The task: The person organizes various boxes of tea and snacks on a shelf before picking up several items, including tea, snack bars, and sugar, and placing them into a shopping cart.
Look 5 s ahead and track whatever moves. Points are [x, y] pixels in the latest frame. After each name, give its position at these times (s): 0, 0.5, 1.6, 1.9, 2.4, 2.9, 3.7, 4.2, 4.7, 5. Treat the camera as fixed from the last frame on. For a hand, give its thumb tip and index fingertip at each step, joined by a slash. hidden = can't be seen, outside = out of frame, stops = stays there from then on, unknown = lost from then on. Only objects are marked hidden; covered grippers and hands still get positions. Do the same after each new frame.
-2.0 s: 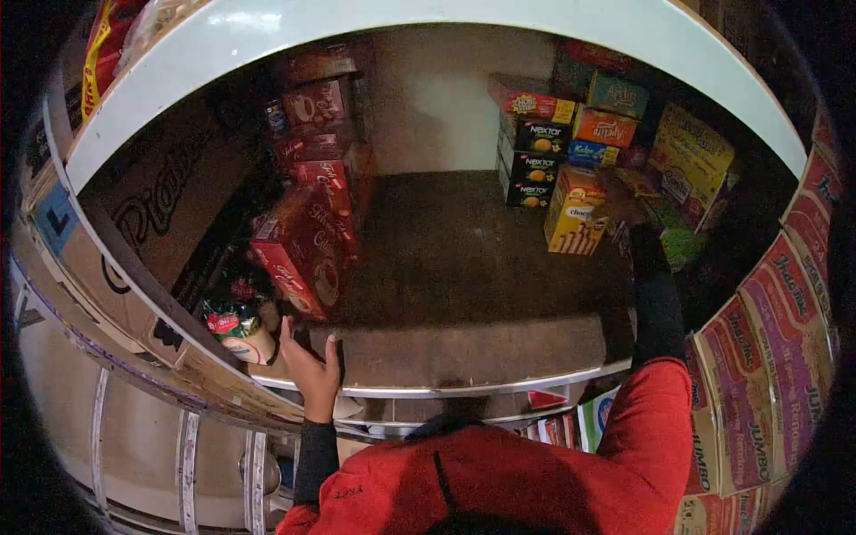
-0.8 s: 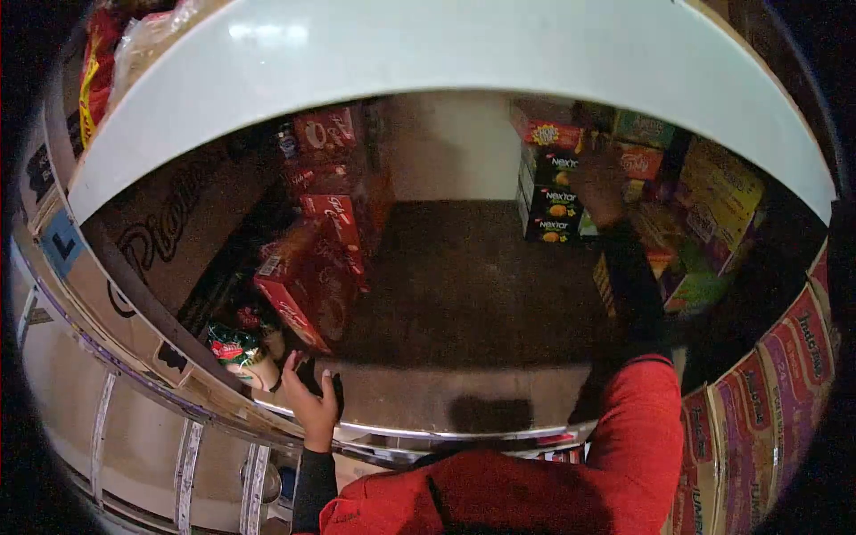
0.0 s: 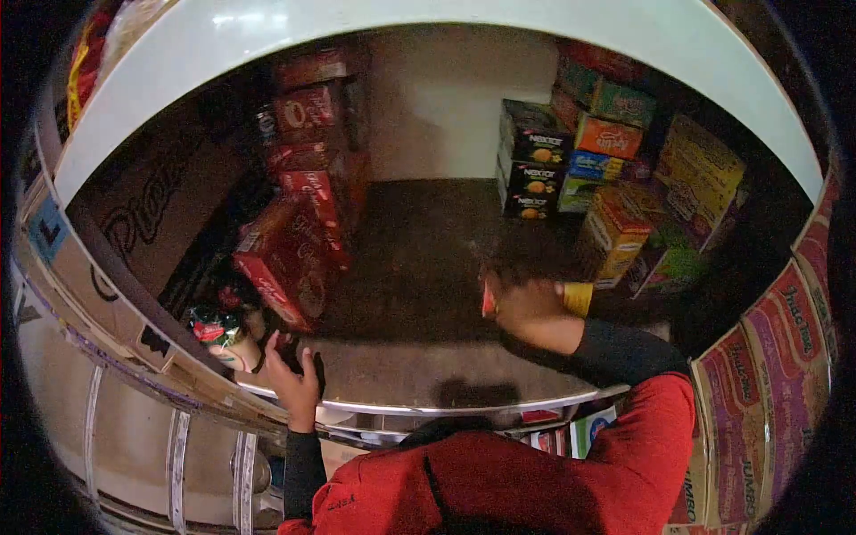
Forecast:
red Choki Choki box: [532, 297] [506, 305] stops
black and green Nextar box: [532, 132] [531, 126] [388, 173] [366, 178] [363, 190] stops
black and green Nextar box: [531, 174] [531, 174] [531, 174] [531, 174] [517, 156] [519, 158] [383, 154] [372, 159] [372, 155] [383, 153]
right hand: [489, 319]/[496, 277] [524, 142]/[563, 122] [400, 177]/[432, 177] [390, 188]/[419, 190] [486, 154]/[532, 159] [512, 161]/[560, 159] [403, 160]/[419, 170] [407, 180]/[421, 163] [373, 176]/[412, 148] [358, 175]/[402, 153]

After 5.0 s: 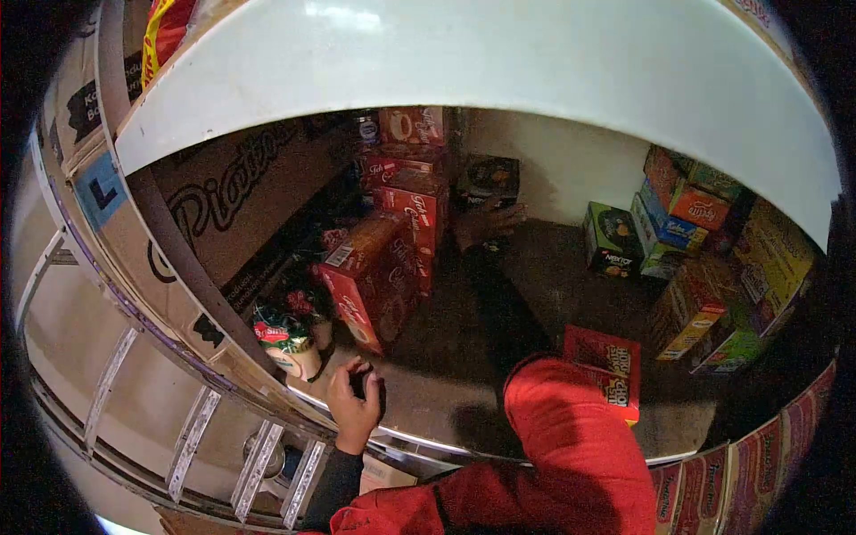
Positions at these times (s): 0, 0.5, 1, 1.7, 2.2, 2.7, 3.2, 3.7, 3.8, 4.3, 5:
black and green Nextar box: [487, 235] [487, 235] [496, 219] [486, 216] [479, 214] [512, 270] [448, 359] stops
black and green Nextar box: [488, 186] [549, 185] [622, 214] [630, 217] [643, 220] [622, 217] [483, 215] [474, 234] stops
black and green Nextar box: [613, 241] [613, 241] [613, 241] [613, 241] [613, 241] [613, 241] [613, 241] [613, 241] [611, 238] [604, 245] [479, 193]
left hand: [370, 374]/[357, 361] [370, 377]/[358, 362] [495, 280]/[492, 252] [497, 233]/[489, 212] [504, 219]/[485, 196] [520, 312]/[490, 268] [423, 404]/[386, 349] [375, 382]/[366, 347] [377, 382]/[368, 350] [377, 387]/[370, 359] [378, 390]/[373, 365]
right hand: [452, 201]/[502, 188] [521, 191]/[579, 181] [594, 228]/[640, 225] [594, 237]/[638, 225] [596, 239]/[642, 222] [585, 229]/[630, 218] [495, 218]/[505, 216] [573, 216]/[594, 204] [603, 223]/[624, 211] [585, 232]/[596, 216] [477, 189]/[493, 169]

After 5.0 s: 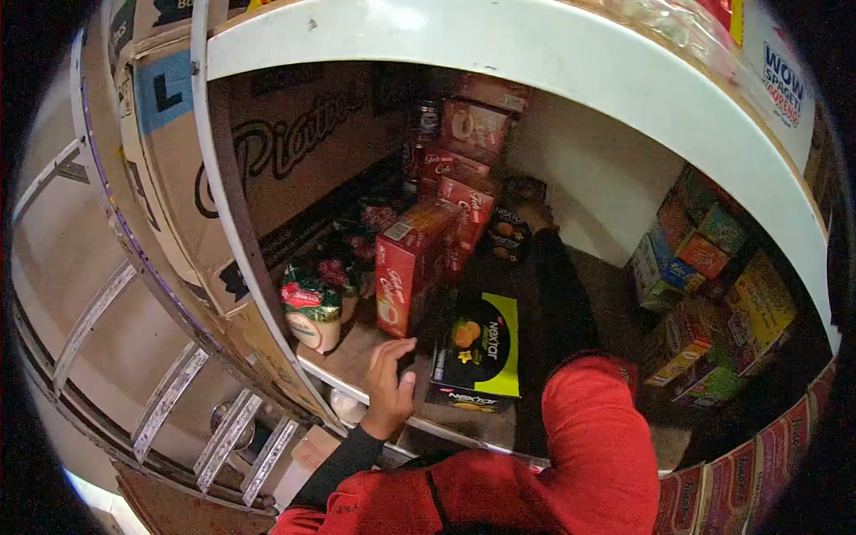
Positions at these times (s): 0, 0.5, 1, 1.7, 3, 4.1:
black and green Nextar box: [477, 350] [477, 350] [512, 332] [526, 186] [531, 196] [534, 177]
black and green Nextar box: [518, 203] [516, 201] [533, 215] stops
left hand: [412, 369]/[408, 345] [433, 383]/[418, 344] [496, 390]/[464, 309] [508, 219]/[499, 216] [511, 221]/[501, 200] [587, 230]/[566, 218]
right hand: [508, 200]/[525, 185] [519, 220]/[531, 200] [531, 333]/[505, 337] [555, 185]/[549, 181] [543, 195]/[566, 187] [623, 339]/[629, 298]

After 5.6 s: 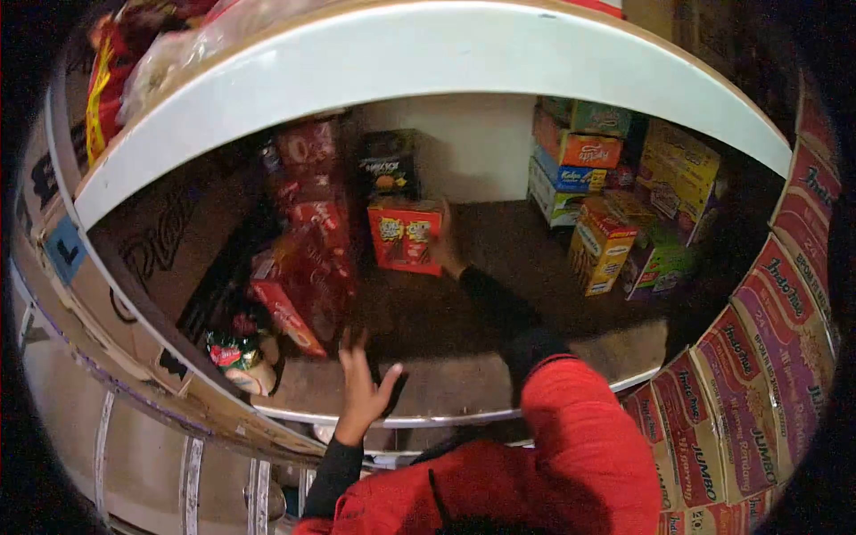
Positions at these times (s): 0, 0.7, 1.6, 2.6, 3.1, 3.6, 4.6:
red Choki Choki box: [407, 235] [403, 217] stops
yellow Chocolatos box: [602, 243] [599, 244] [387, 244] stops
purple and yellow snack bar box: hidden hidden hidden [719, 194] [644, 206] [664, 501] outside
left hand: [396, 368]/[361, 334] [399, 377]/[376, 352] [395, 375]/[376, 356] [397, 373]/[379, 357] [398, 378]/[383, 361] [420, 410]/[418, 376] [400, 422]/[432, 383]
right hand: [417, 231]/[444, 197] [569, 216]/[589, 194] [390, 248]/[405, 201] [693, 203]/[725, 198] [651, 259]/[714, 231] unknown

